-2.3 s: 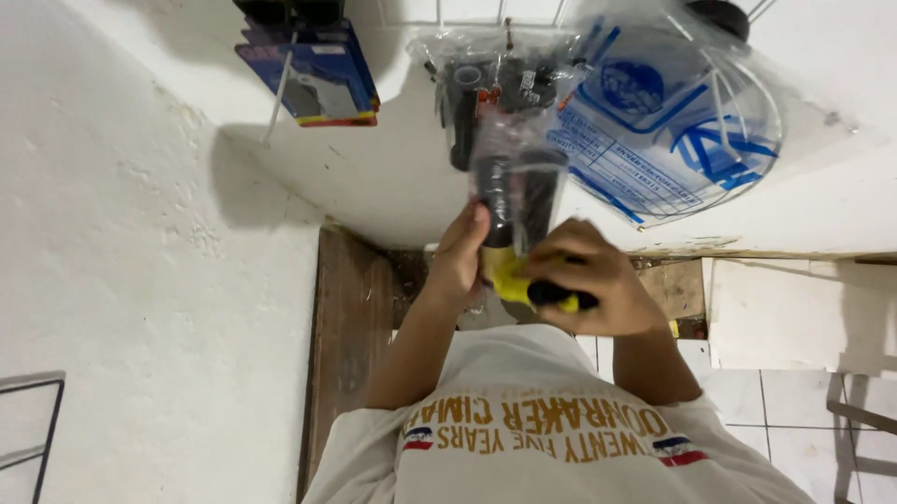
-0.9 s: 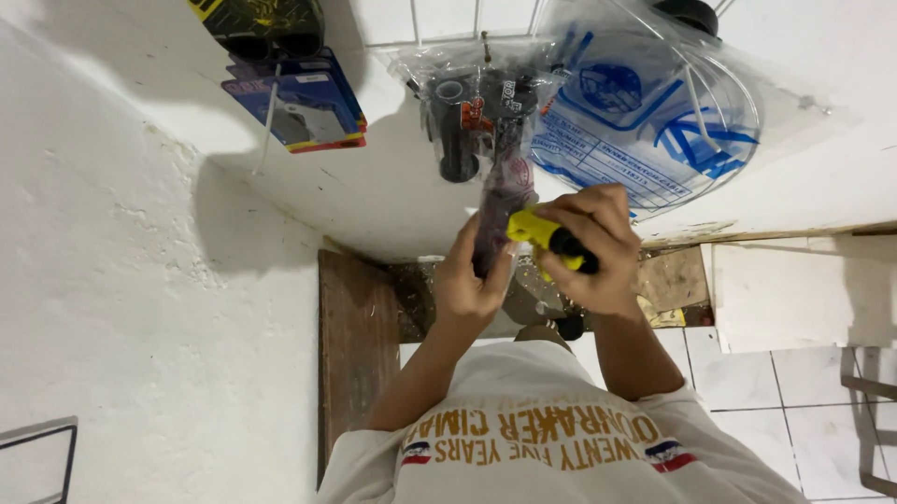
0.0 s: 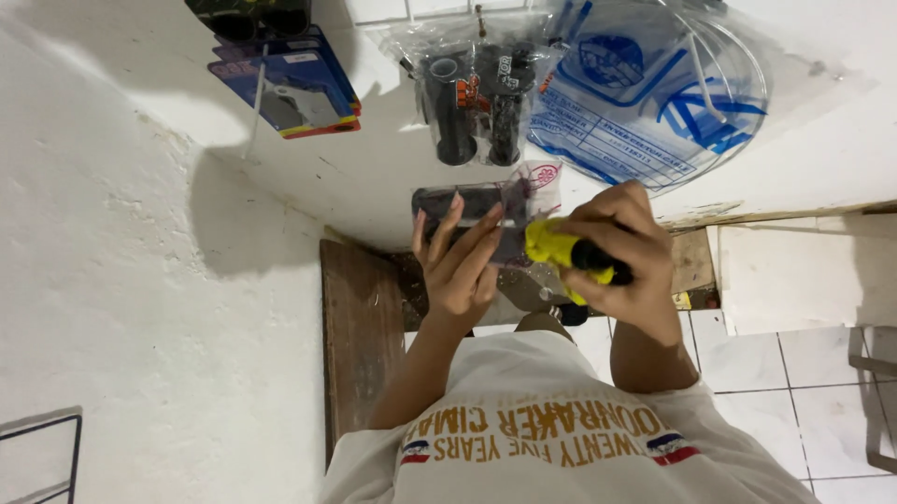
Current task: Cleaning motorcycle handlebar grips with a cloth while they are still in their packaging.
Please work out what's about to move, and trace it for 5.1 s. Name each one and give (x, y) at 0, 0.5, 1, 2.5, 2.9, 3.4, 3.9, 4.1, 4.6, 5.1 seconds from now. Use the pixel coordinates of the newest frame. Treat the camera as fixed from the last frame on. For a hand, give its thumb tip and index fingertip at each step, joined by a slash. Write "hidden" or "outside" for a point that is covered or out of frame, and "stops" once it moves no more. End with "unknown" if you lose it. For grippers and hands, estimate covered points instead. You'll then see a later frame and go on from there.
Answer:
clear bag of black grips with pink logos: (484, 217) (481, 211) (481, 229) (511, 248) (485, 234) (490, 236) (489, 237) (500, 237) (499, 219) (494, 217)
yellow and black cloth: (568, 253) (563, 250) (634, 239) (589, 245) (606, 243) (614, 249) (619, 264) (600, 299) (642, 253) (555, 268)
left hand: (482, 243)/(499, 231) (489, 237)/(504, 228) (477, 259)/(444, 218) (502, 269)/(490, 238) (454, 235)/(460, 203) (427, 225)/(474, 203) (455, 232)/(474, 212) (456, 231)/(484, 197) (479, 249)/(476, 202) (485, 264)/(477, 221)
right hand: (557, 277)/(562, 228) (575, 290)/(551, 248) (622, 243)/(632, 212) (575, 271)/(573, 226) (603, 248)/(605, 208) (603, 247)/(611, 219) (631, 260)/(610, 224) (611, 300)/(576, 259) (640, 249)/(645, 224) (548, 271)/(555, 235)

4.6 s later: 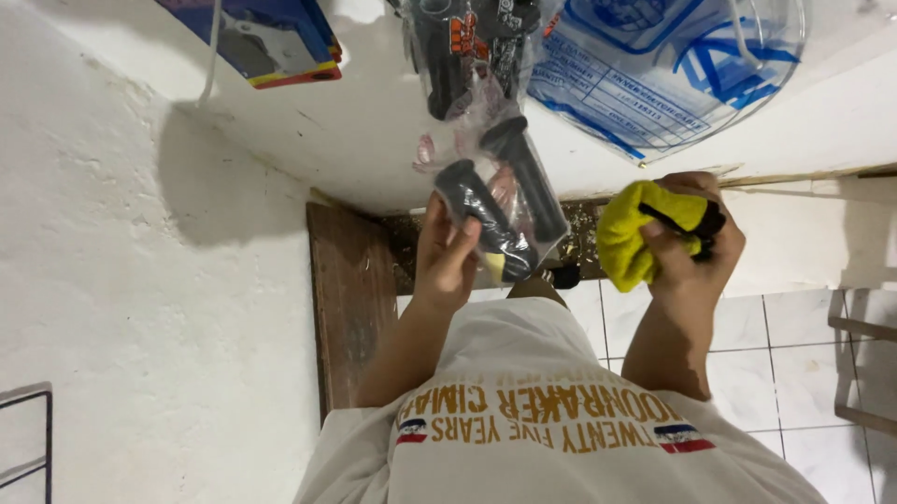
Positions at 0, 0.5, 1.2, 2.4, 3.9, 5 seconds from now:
clear bag of black grips with pink logos: (498, 193) (492, 192) (501, 196) (487, 179) (473, 175) (482, 171)
yellow and black cloth: (649, 230) (557, 246) (559, 230) (554, 258) (530, 258) (542, 256)
left hand: (476, 226)/(472, 175) (483, 242)/(474, 196) (495, 255)/(485, 199) (471, 216)/(472, 181) (464, 204)/(463, 188) (485, 219)/(478, 213)
right hand: (646, 225)/(653, 199) (549, 249)/(558, 211) (550, 235)/(563, 192) (556, 270)/(546, 234) (538, 287)/(519, 241) (544, 278)/(533, 240)

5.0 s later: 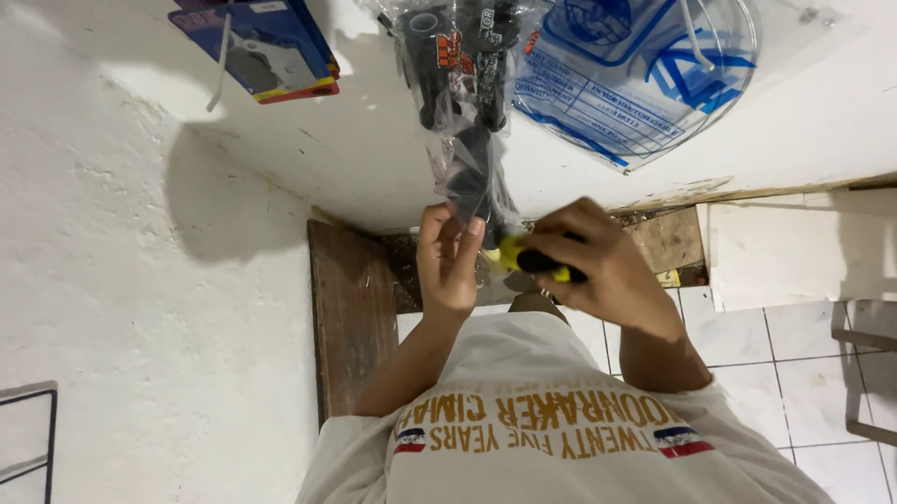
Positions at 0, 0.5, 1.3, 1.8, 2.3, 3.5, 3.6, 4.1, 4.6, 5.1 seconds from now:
clear bag of black grips with pink logos: (472, 179) (472, 181) (459, 178) (452, 181) (455, 180) (485, 214) (493, 213) (526, 173) (488, 199) (531, 200)
yellow and black cloth: (531, 259) (533, 262) (508, 253) (501, 272) (525, 261) (618, 265) (596, 291) (549, 276) (604, 248) (583, 204)
left hand: (476, 225)/(470, 219) (474, 226)/(466, 218) (468, 223)/(459, 217) (460, 224)/(445, 221) (457, 231)/(441, 225) (414, 207)/(453, 176) (433, 211)/(461, 178) (481, 227)/(450, 182) (490, 238)/(492, 206) (525, 270)/(520, 217)
right hand: (534, 281)/(522, 243) (540, 287)/(526, 248) (503, 278)/(498, 247) (509, 299)/(495, 279) (510, 283)/(515, 256) (620, 247)/(615, 239) (594, 277)/(563, 243) (545, 276)/(545, 249) (606, 238)/(599, 219) (569, 214)/(574, 200)

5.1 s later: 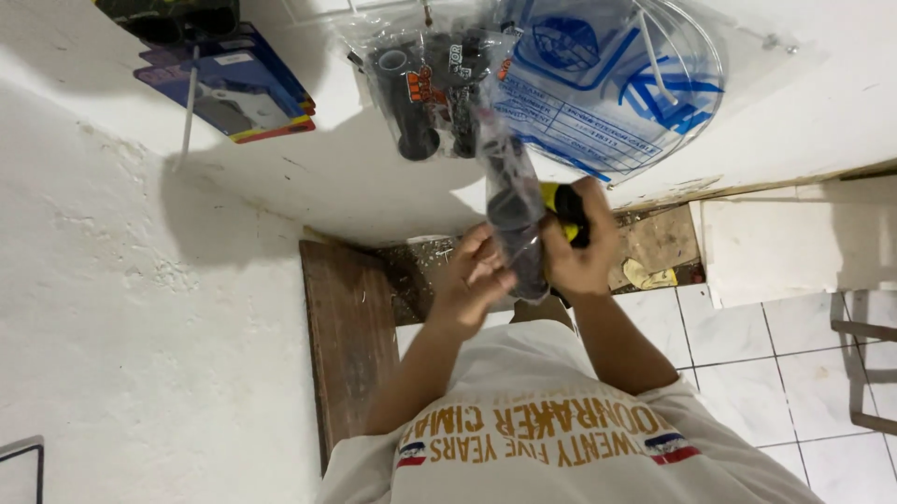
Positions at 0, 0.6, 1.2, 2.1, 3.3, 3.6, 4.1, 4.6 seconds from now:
clear bag of black grips with pink logos: (514, 210) (484, 222) (475, 222) (481, 220) (480, 253) (491, 243) (492, 250) (491, 255)
yellow and black cloth: (565, 213) (543, 224) (535, 225) (580, 224) (547, 257) (621, 257) (570, 256) (562, 263)
left hand: (512, 279)/(505, 227) (484, 259)/(482, 258) (474, 258)/(472, 243) (487, 274)/(477, 244) (464, 267)/(483, 230) (469, 268)/(454, 236) (472, 266)/(456, 232) (475, 276)/(468, 240)
right hand: (552, 222)/(556, 209) (537, 234)/(560, 209) (534, 236)/(551, 203) (570, 232)/(586, 189) (543, 270)/(540, 229) (625, 270)/(640, 218) (577, 267)/(561, 228) (570, 281)/(545, 251)

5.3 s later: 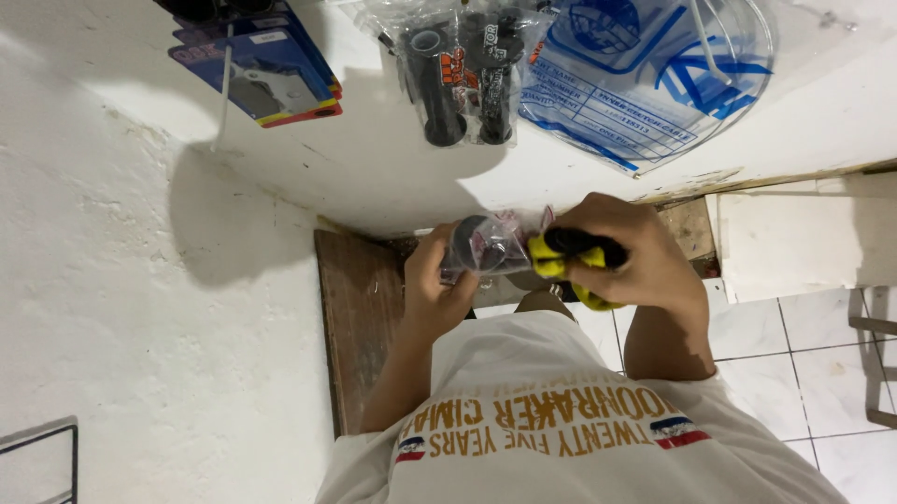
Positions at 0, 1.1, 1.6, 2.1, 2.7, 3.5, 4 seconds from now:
clear bag of black grips with pink logos: (492, 245) (464, 213) (475, 214) (477, 211) (462, 201) (448, 213) (454, 230)
yellow and black cloth: (570, 260) (515, 280) (510, 250) (502, 236) (482, 259) (518, 251) (526, 218)
left hand: (481, 259)/(474, 231) (447, 232)/(449, 202) (428, 229)/(475, 205) (451, 226)/(465, 212) (439, 224)/(442, 212) (392, 219)/(412, 195) (392, 223)/(431, 186)
right hand: (569, 271)/(555, 235) (515, 286)/(505, 248) (513, 249)/(519, 216) (503, 237)/(510, 198) (477, 266)/(484, 224) (525, 270)/(504, 249) (531, 226)/(527, 182)

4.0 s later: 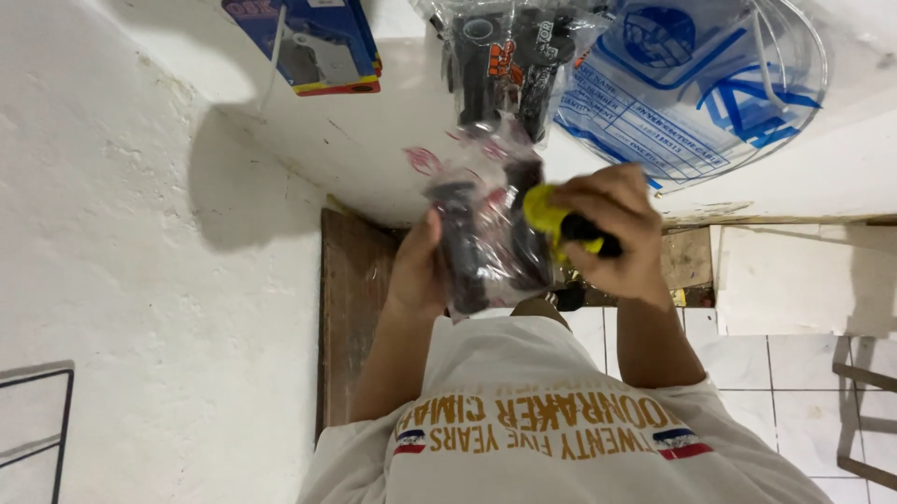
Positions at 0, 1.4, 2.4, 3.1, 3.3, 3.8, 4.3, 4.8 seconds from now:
clear bag of black grips with pink logos: (488, 227) (500, 226) (504, 224) (509, 220) (512, 226) (515, 232) (514, 230) (504, 213)
yellow and black cloth: (563, 223) (534, 246) (540, 278) (520, 281) (530, 242) (537, 235) (535, 241) (510, 261)
left hand: (427, 212)/(468, 180) (459, 220)/(477, 197) (458, 212)/(482, 193) (470, 218)/(489, 198) (473, 217)/(497, 197) (477, 217)/(502, 200) (477, 219)/(503, 201) (476, 221)/(479, 215)
right hand: (567, 231)/(571, 187) (525, 274)/(518, 244) (542, 296)/(524, 259) (520, 310)/(500, 281) (530, 257)/(529, 213) (533, 256)/(532, 211) (523, 281)/(518, 233) (511, 294)/(503, 262)

